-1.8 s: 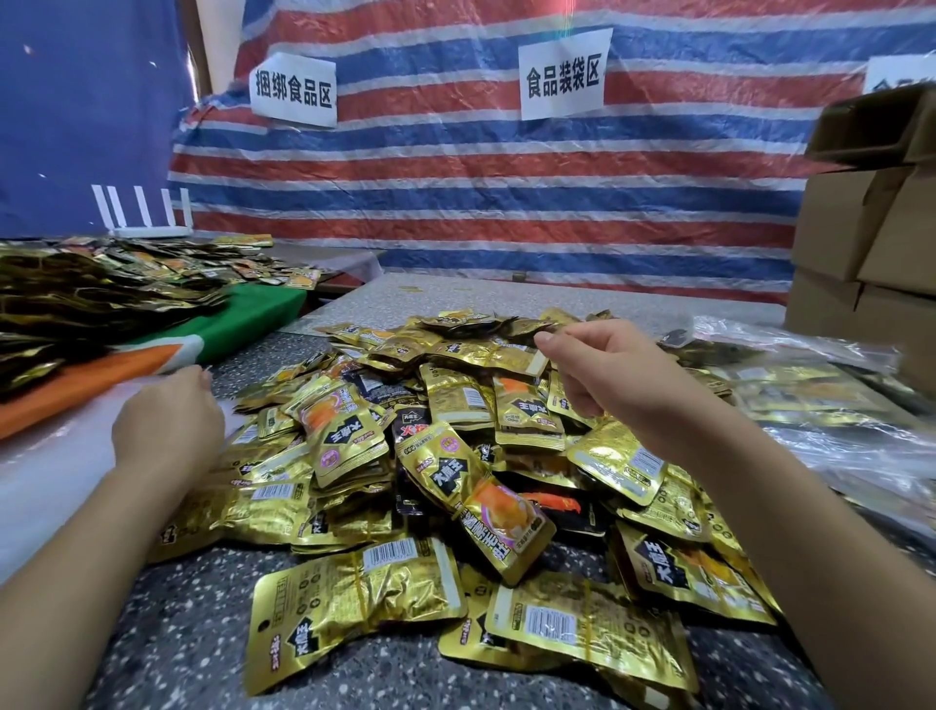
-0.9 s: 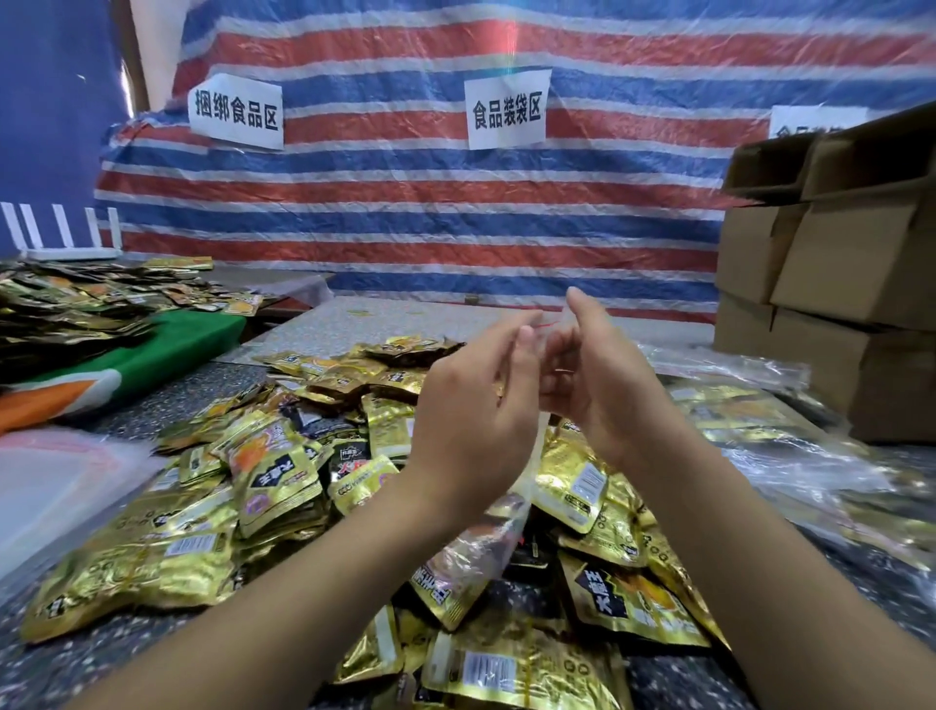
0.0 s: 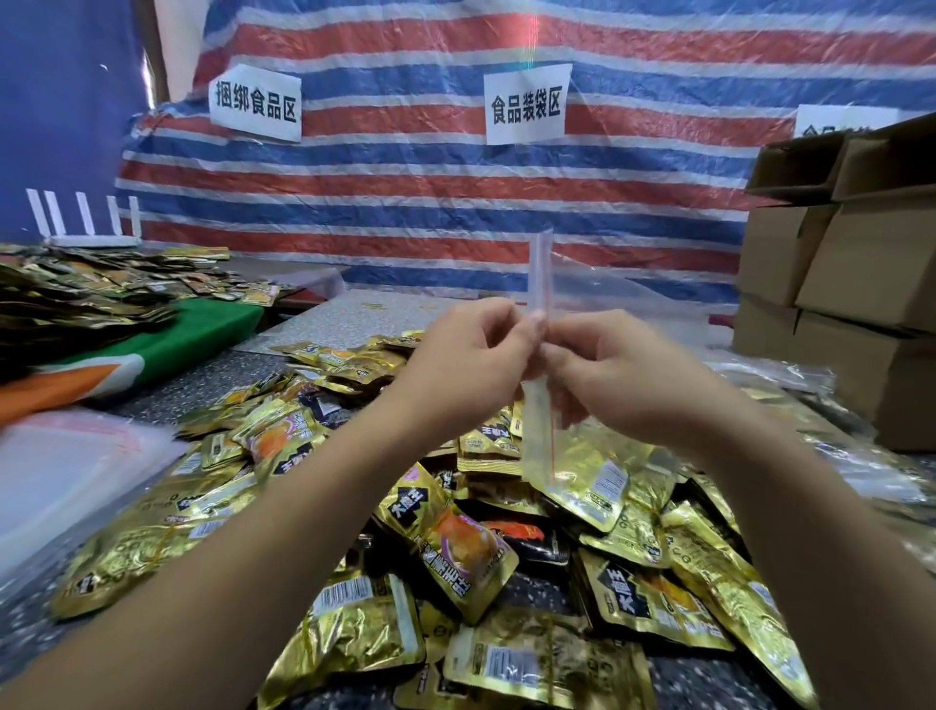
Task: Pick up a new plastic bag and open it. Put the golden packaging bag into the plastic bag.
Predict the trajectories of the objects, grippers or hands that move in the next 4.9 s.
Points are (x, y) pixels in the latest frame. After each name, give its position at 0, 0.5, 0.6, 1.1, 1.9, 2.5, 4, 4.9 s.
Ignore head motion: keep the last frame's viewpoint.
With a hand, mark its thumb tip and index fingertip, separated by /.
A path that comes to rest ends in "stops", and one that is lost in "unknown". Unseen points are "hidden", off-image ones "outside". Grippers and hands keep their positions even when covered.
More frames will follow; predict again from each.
clear zip bag with red seal line: (607, 373) (619, 369) (618, 371) (608, 351) (578, 362) (607, 369) (519, 568) (509, 578)
golden snack packet with barcode: (582, 477) (582, 477) (582, 477) (582, 477) (582, 477) (582, 477) (609, 470) (644, 409)
left hand: (539, 313)/(532, 361) (552, 334)/(529, 371) (558, 341)/(533, 371) (570, 374)/(548, 384) (490, 311)/(493, 281) (561, 376)/(550, 388) (451, 487)/(392, 472) (423, 475)/(430, 472)
right hand: (532, 344)/(518, 377) (546, 336)/(541, 353) (545, 331)/(542, 349) (550, 350)/(534, 354) (615, 305)/(635, 326) (605, 314)/(598, 333) (573, 452)/(630, 457) (622, 402)/(632, 411)

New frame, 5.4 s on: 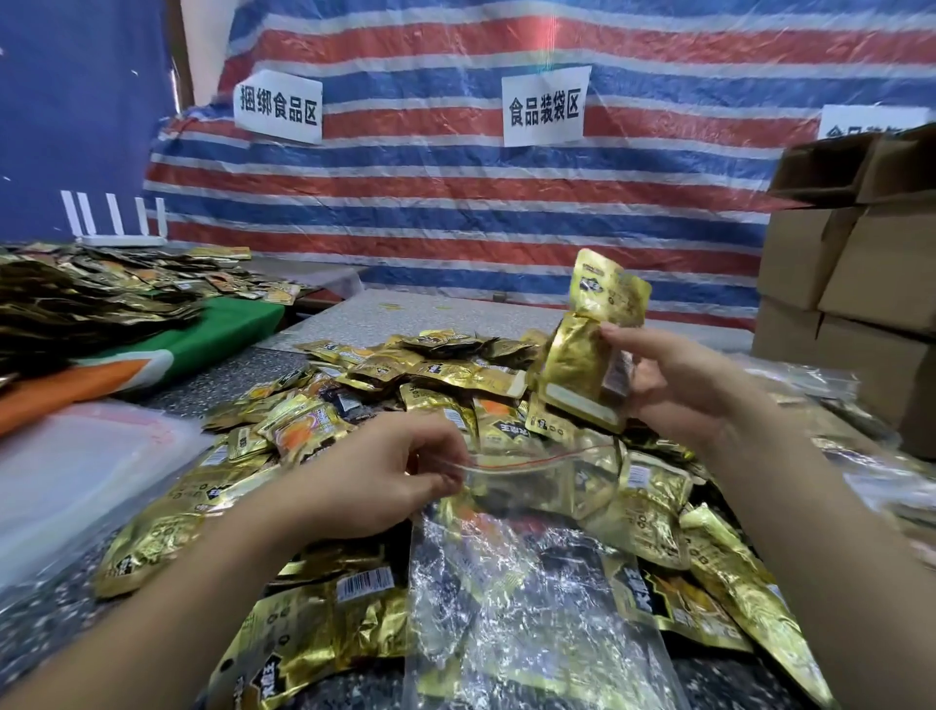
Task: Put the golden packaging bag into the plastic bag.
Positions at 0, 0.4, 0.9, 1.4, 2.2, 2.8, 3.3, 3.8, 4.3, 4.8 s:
clear zip bag with red seal line: (534, 586) (538, 587) (544, 584) (521, 595) (504, 602) (496, 558) (505, 561) (481, 570) (492, 563) (490, 566)
golden snack packet with barcode: (594, 340) (558, 341) (552, 422) (548, 472) (526, 586) (470, 678) (465, 689) (447, 687) stops
golden snack packet with orange picture: (466, 532) (466, 532) (466, 532) (466, 532) (466, 532) (466, 532) (466, 532) (438, 520) (456, 502) (566, 336)
left hand: (455, 483)/(469, 477) (456, 481)/(469, 479) (478, 457)/(470, 464) (476, 453)/(463, 460) (490, 451)/(494, 445) (469, 396)/(460, 399) (467, 404)/(443, 425) (449, 392)/(430, 425) (442, 389)/(433, 422) (453, 405)/(440, 432)
right hand: (594, 337)/(580, 332) (553, 341)/(544, 316) (556, 437)/(521, 386) (533, 447)/(525, 444) (519, 496)/(533, 516) (523, 416)/(535, 435) (571, 353)/(555, 386) (437, 520)/(478, 528) (452, 478)/(457, 481) (567, 324)/(544, 336)

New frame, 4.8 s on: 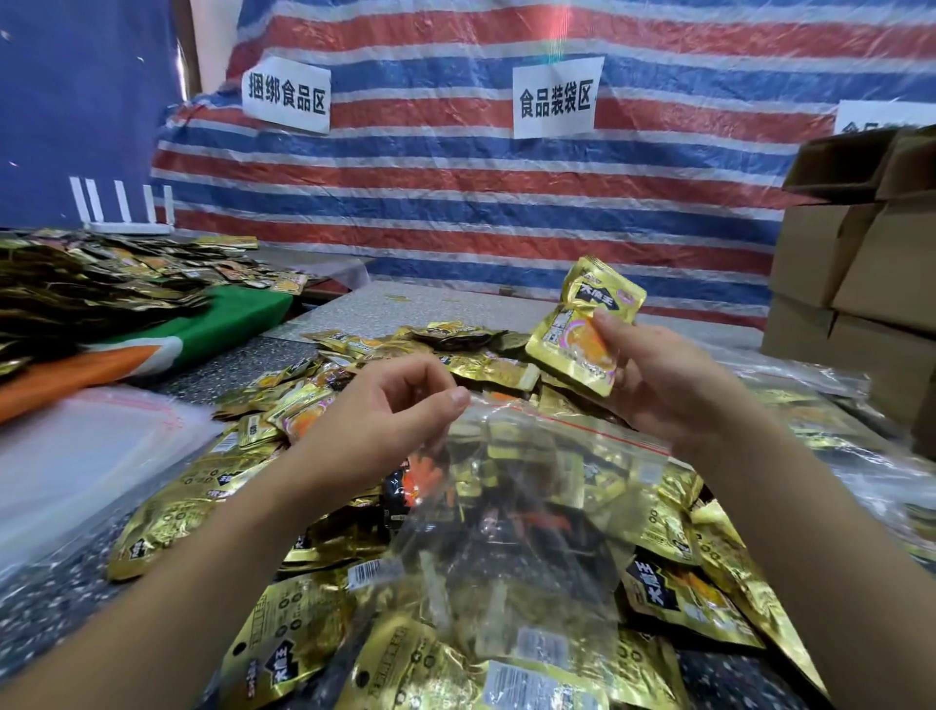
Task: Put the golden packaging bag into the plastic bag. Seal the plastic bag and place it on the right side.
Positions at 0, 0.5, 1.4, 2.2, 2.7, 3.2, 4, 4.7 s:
clear zip bag with red seal line: (505, 556) (496, 564) (490, 565) (491, 577) (494, 578) (492, 562) (525, 527) (511, 538)
golden snack packet with barcode: (475, 675) (470, 675) (471, 675) (469, 673) (472, 674) (470, 670) (496, 639) (476, 654)
golden snack packet with orange picture: (586, 326) (558, 331) (534, 406) (571, 473) (573, 469) (534, 542) (540, 552) (523, 567)
left hand: (469, 395)/(455, 422) (464, 359)/(443, 425) (468, 376)/(460, 407) (481, 398)/(471, 405) (483, 397)/(482, 410) (473, 381)/(474, 390) (450, 340)/(484, 378) (445, 354)/(473, 383)
right hand: (583, 316)/(558, 328) (564, 333)/(544, 324) (543, 411)/(512, 380) (563, 464)/(562, 464) (564, 456)/(591, 463) (531, 440)/(557, 466) (548, 374)/(564, 384) (519, 383)/(541, 403)

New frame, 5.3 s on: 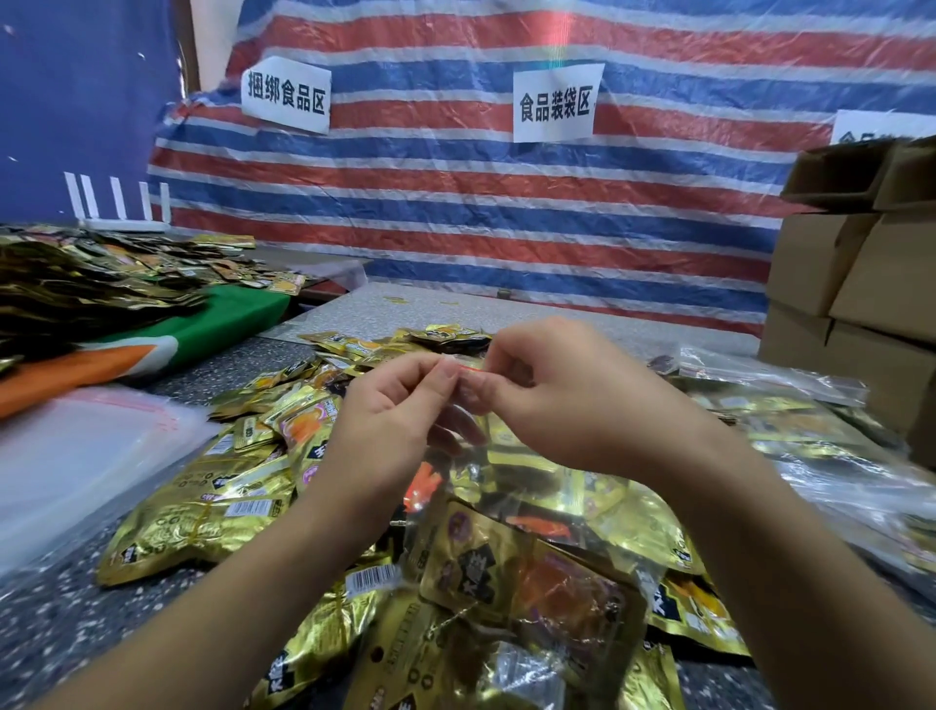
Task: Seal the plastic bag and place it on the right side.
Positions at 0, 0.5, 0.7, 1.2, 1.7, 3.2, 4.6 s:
clear zip bag with red seal line: (512, 549) (512, 556) (516, 554) (518, 556) (505, 555) (446, 542) (443, 535)
golden snack packet with barcode: (475, 666) (473, 672) (473, 669) (467, 673) (465, 673) (417, 666) (397, 643)
golden snack packet with orange picture: (529, 586) (530, 591) (527, 592) (526, 598) (524, 597) (480, 580) (447, 548)
left hand: (452, 363)/(478, 387) (450, 366)/(471, 396) (450, 369)/(469, 397) (451, 371)/(469, 398) (447, 373)/(465, 402) (410, 344)/(430, 372) (380, 339)/(400, 370)
right hand: (460, 368)/(494, 400) (466, 373)/(491, 406) (463, 372)/(484, 407) (462, 373)/(487, 408) (457, 378)/(478, 409) (487, 376)/(519, 408) (547, 390)/(571, 412)

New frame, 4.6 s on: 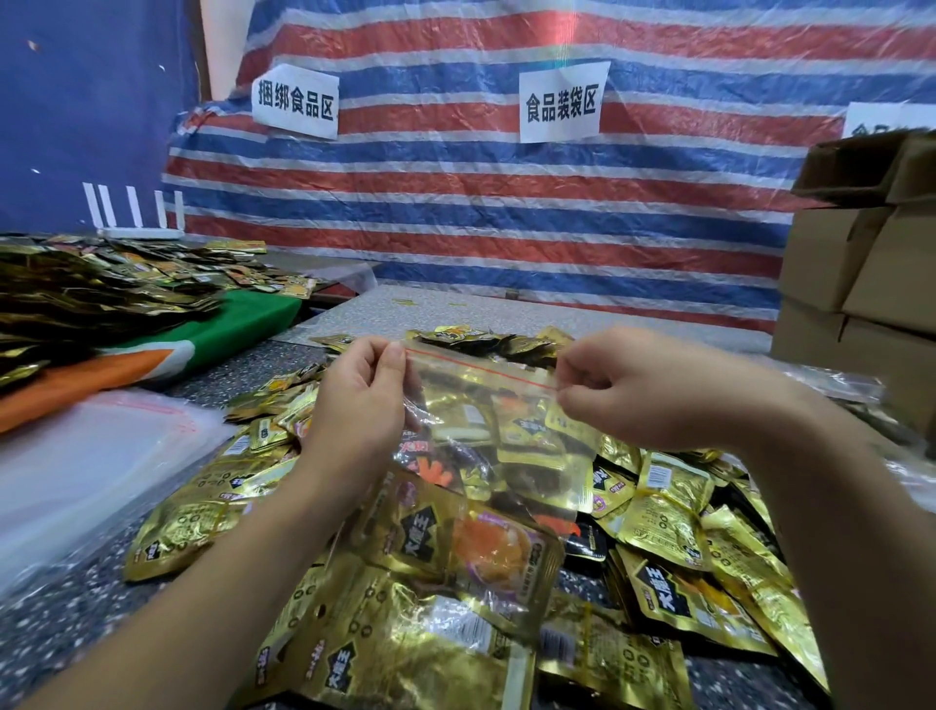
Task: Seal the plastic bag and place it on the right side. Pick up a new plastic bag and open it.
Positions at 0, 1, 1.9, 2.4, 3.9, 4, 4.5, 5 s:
clear zip bag with red seal line: (453, 527) (523, 479) (823, 400) stops
golden snack packet with barcode: (409, 637) (463, 519) hidden hidden hidden hidden hidden hidden
golden snack packet with orange picture: (458, 545) (546, 482) hidden hidden hidden hidden hidden hidden
clear zip bag with red seal line: hidden hidden hidden hidden (17, 500) (12, 501) (23, 491) (498, 446)
left hand: (389, 341)/(410, 371) (394, 350)/(428, 375) (461, 398)/(474, 409) (475, 415)/(485, 422) (152, 461)/(163, 459) (151, 454)/(157, 452) (153, 388)/(167, 391) (469, 322)/(501, 337)
right hand: (554, 388)/(578, 410) (561, 420)/(544, 431) (755, 385)/(725, 397) (677, 353)/(670, 358) (565, 331)/(564, 381) (565, 333)/(564, 383) (561, 333)/(560, 386) (552, 341)/(545, 388)

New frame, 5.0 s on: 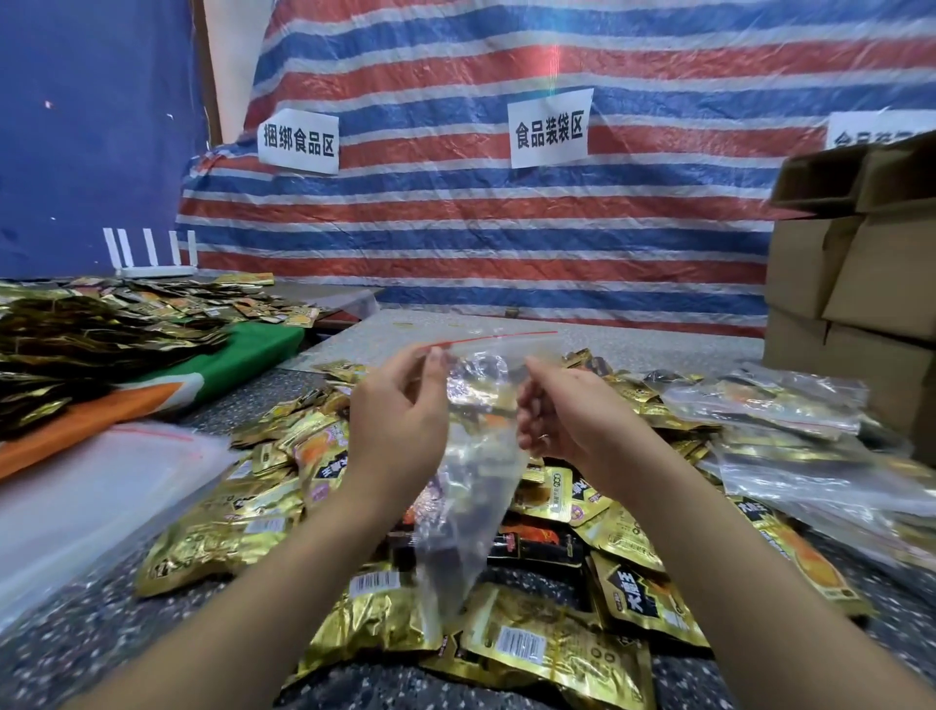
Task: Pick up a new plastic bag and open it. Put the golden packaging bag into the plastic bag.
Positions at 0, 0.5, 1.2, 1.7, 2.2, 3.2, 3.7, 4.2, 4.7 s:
clear zip bag with red seal line: (471, 461) (526, 518) (521, 475) (537, 497) (544, 498) (543, 459) (586, 481) (574, 483) (519, 509)
left hand: (439, 349)/(467, 361) (494, 408)/(512, 387) (486, 405)/(470, 442) (482, 440)/(484, 454) (502, 455)/(479, 472) (435, 397)/(451, 430) (514, 444)/(517, 418) (476, 402)/(477, 458) (407, 368)/(413, 433)
right hand: (521, 362)/(514, 405) (527, 342)/(516, 399) (476, 407)/(471, 431) (480, 419)/(482, 449) (486, 427)/(489, 457) (548, 392)/(568, 417) (539, 391)/(549, 411) (582, 327)/(580, 377) (569, 361)/(554, 447)

